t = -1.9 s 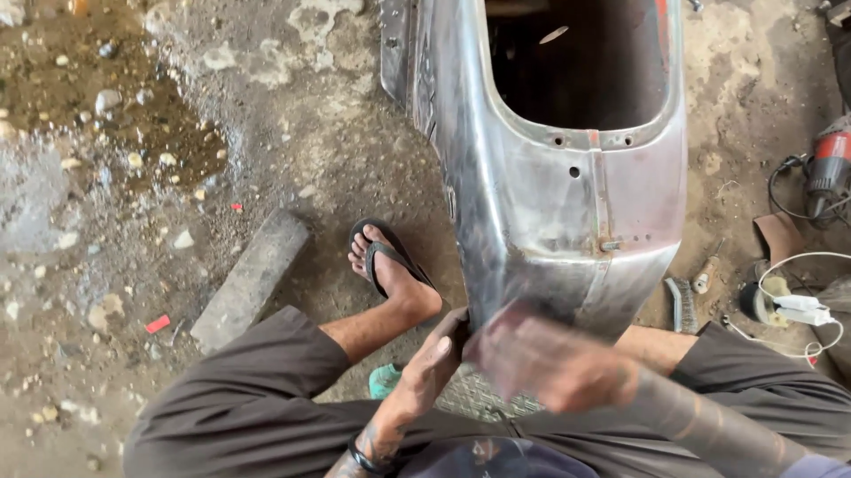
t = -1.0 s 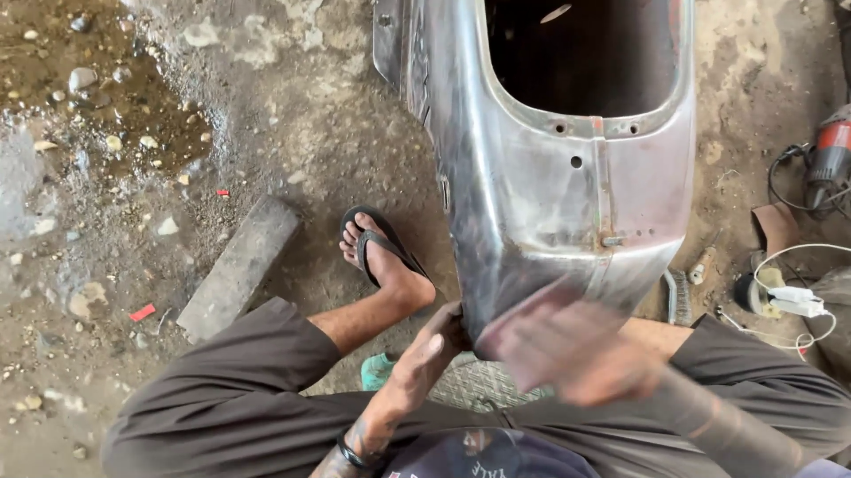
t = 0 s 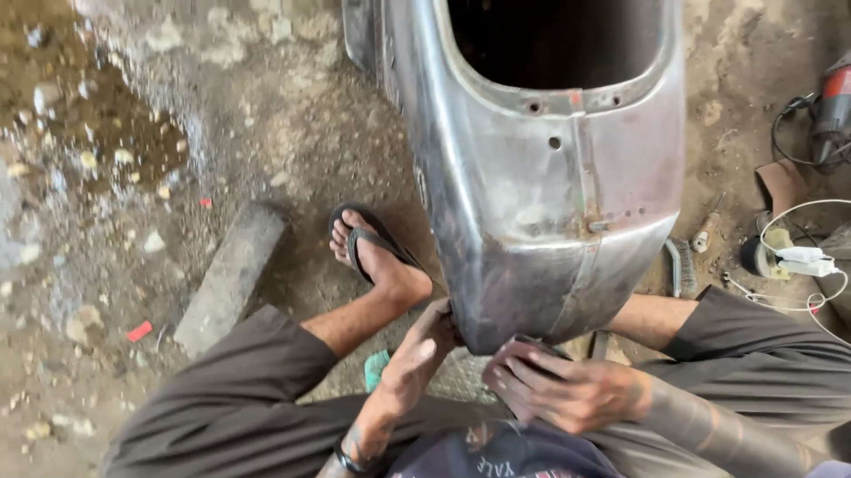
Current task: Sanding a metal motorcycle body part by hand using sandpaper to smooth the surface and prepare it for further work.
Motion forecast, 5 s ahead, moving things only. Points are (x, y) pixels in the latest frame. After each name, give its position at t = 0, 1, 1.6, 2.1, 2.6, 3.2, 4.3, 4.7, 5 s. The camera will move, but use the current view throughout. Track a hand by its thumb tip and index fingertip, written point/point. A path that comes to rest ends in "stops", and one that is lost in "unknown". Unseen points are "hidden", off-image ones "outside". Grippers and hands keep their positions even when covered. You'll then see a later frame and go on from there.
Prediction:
folded maroon sandpaper: (516, 368) (496, 304) (723, 289) (712, 292) (702, 295) (696, 297) (669, 319) (599, 349) (606, 362)
bare metal scooter body: (548, 130) (554, 135) (544, 111) (575, 121) (588, 128) (576, 123) (584, 125) (579, 131) (597, 136)
left hand: (432, 346)/(470, 301) (437, 355)/(473, 300) (511, 362)/(506, 301) (457, 229)/(401, 150) (537, 310)/(552, 253) (543, 276)/(527, 208) (591, 375)/(598, 335) (622, 405)/(618, 340) (589, 390)/(593, 368)
right hand: (541, 380)/(499, 381) (504, 291)/(489, 302) (757, 338)/(750, 321) unknown

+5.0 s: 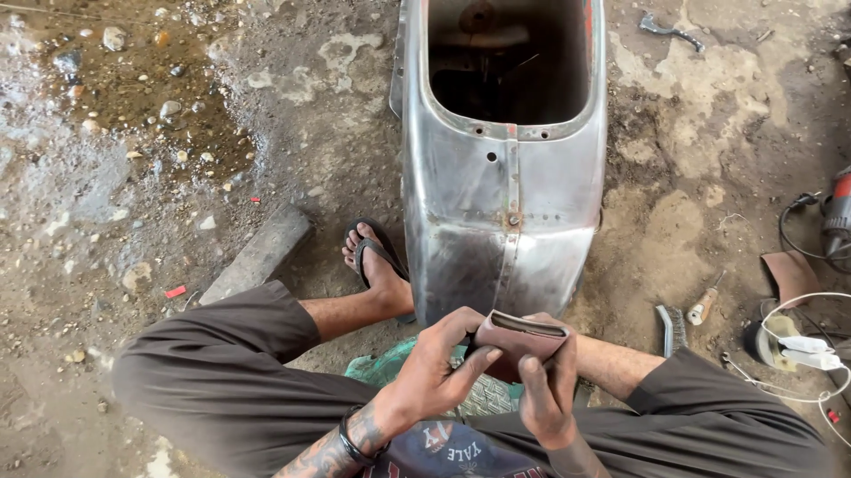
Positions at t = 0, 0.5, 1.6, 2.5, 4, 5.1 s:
folded maroon sandpaper: (520, 343) (506, 331) (502, 341) (487, 328) (441, 275) (451, 272)
left hand: (491, 356)/(496, 336) (481, 342)/(483, 319) (462, 345)/(466, 344) (465, 357)/(480, 324) (426, 266)/(462, 271) (438, 260)/(482, 275)
right hand: (528, 360)/(527, 322) (504, 348)/(509, 316) (498, 366)/(539, 316) (485, 360)/(509, 343) (505, 350)/(513, 338) (506, 343)/(512, 333)

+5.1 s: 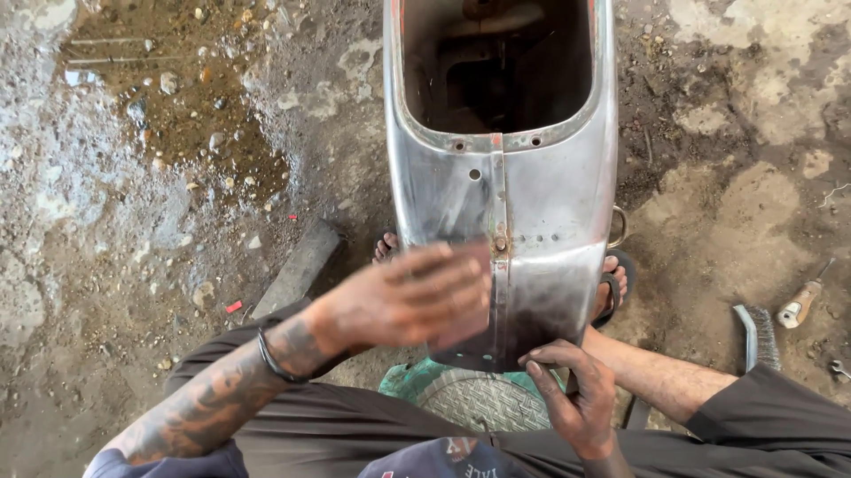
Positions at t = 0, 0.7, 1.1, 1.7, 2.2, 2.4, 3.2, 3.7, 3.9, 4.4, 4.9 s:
folded maroon sandpaper: (460, 295) (457, 299) (459, 288) (447, 265) (445, 280) (436, 268) (448, 305) (465, 293) (473, 306) (460, 287) (466, 275)
left hand: (448, 281)/(490, 300) (439, 288)/(485, 297) (443, 278)/(489, 287) (444, 271)/(473, 254) (432, 282)/(472, 278) (431, 277)/(461, 259) (450, 311)/(472, 302) (454, 299)/(482, 292) (468, 304)/(501, 297) (472, 292)/(480, 276) (462, 273)/(494, 268)

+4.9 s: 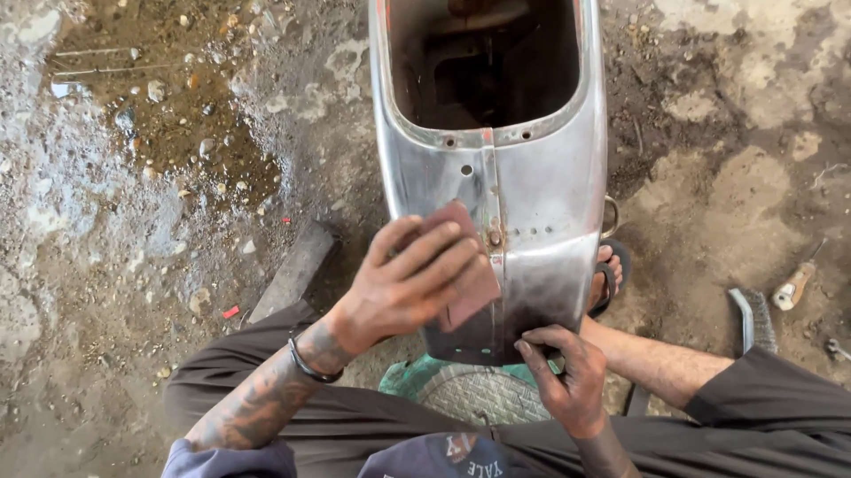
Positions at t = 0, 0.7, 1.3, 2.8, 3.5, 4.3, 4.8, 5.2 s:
folded maroon sandpaper: (457, 266) (466, 298) (454, 308) (456, 413) (546, 390) (625, 354) (654, 358) (654, 362)
left hand: (454, 264)/(485, 257) (459, 283)/(495, 300) (458, 319)/(476, 306) (475, 443)/(483, 413) (501, 417)/(505, 377) (311, 185)/(265, 134) (354, 211)/(324, 139) (367, 200)/(335, 150)
right hand: (522, 350)/(530, 340) (522, 345)/(526, 336) (524, 343)/(530, 334) (536, 367)/(538, 347) (560, 399)/(552, 375) (647, 369)/(653, 351) (676, 372)/(687, 350) (676, 373)/(687, 355)

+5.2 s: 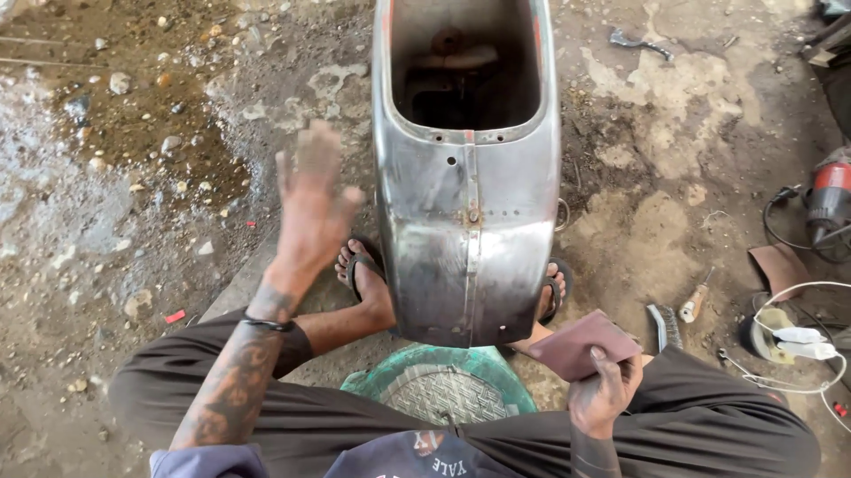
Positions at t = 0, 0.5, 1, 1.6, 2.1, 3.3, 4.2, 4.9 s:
folded maroon sandpaper: (584, 347) (599, 341) (606, 334) (581, 326) (472, 301) (506, 286) (455, 293) (468, 282)
bare metal scooter body: (467, 154) (467, 154) (473, 150) (478, 160) (470, 170) (463, 159) (476, 179) (478, 177)
left hand: (352, 186)/(334, 135) (425, 247)/(437, 205) (415, 256)/(414, 211) (400, 277)/(385, 227) (432, 314)/(443, 291) (404, 243)/(392, 203) (377, 226)/(385, 211) (378, 224)/(385, 210)
right hand: (600, 355)/(608, 339) (617, 350)/(624, 335) (621, 344)/(637, 324) (575, 345)/(621, 323) (477, 318)/(481, 311) (495, 294)/(497, 277) (442, 303)/(434, 299) (452, 292)/(450, 282)

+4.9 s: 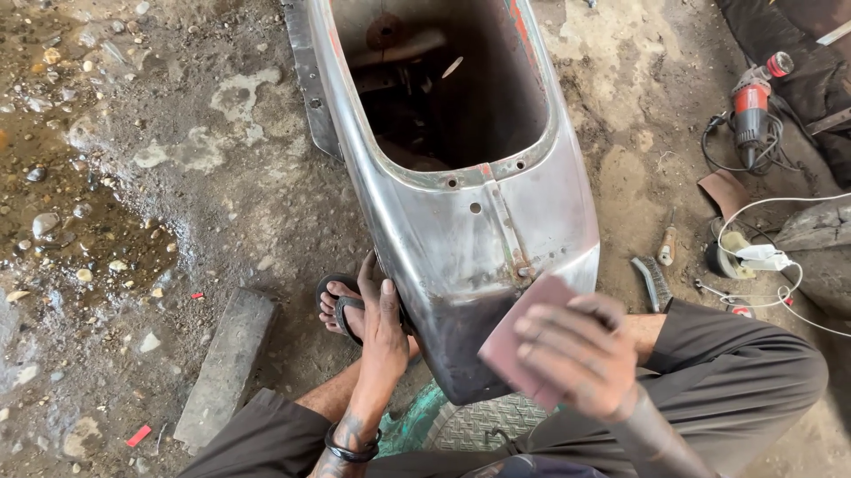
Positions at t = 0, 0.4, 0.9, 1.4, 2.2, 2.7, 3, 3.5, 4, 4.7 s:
folded maroon sandpaper: (535, 340) (520, 349) (534, 339) (680, 299) (662, 322) (634, 330) (604, 332) (613, 354) (591, 356) (594, 349)
bare metal scooter body: (471, 193) (468, 191) (468, 193) (485, 192) (494, 185) (526, 172) (510, 169) (498, 176) (484, 182) (479, 179)
left hand: (386, 285)/(375, 256) (385, 285)/(375, 254) (384, 288)/(374, 256) (461, 331)/(430, 291) (539, 341)/(529, 287) (545, 326)/(536, 272) (514, 297)/(517, 244) (536, 327)/(495, 266) (518, 328)/(494, 275) (502, 327)/(489, 283)
right hand: (515, 353)/(518, 348) (505, 361)/(502, 363) (510, 356)/(517, 344) (653, 299)/(686, 284) (651, 333)/(674, 314) (633, 339)/(643, 311) (609, 344)/(630, 313) (610, 359)/(616, 329) (591, 362)/(594, 332) (594, 353)/(599, 324)

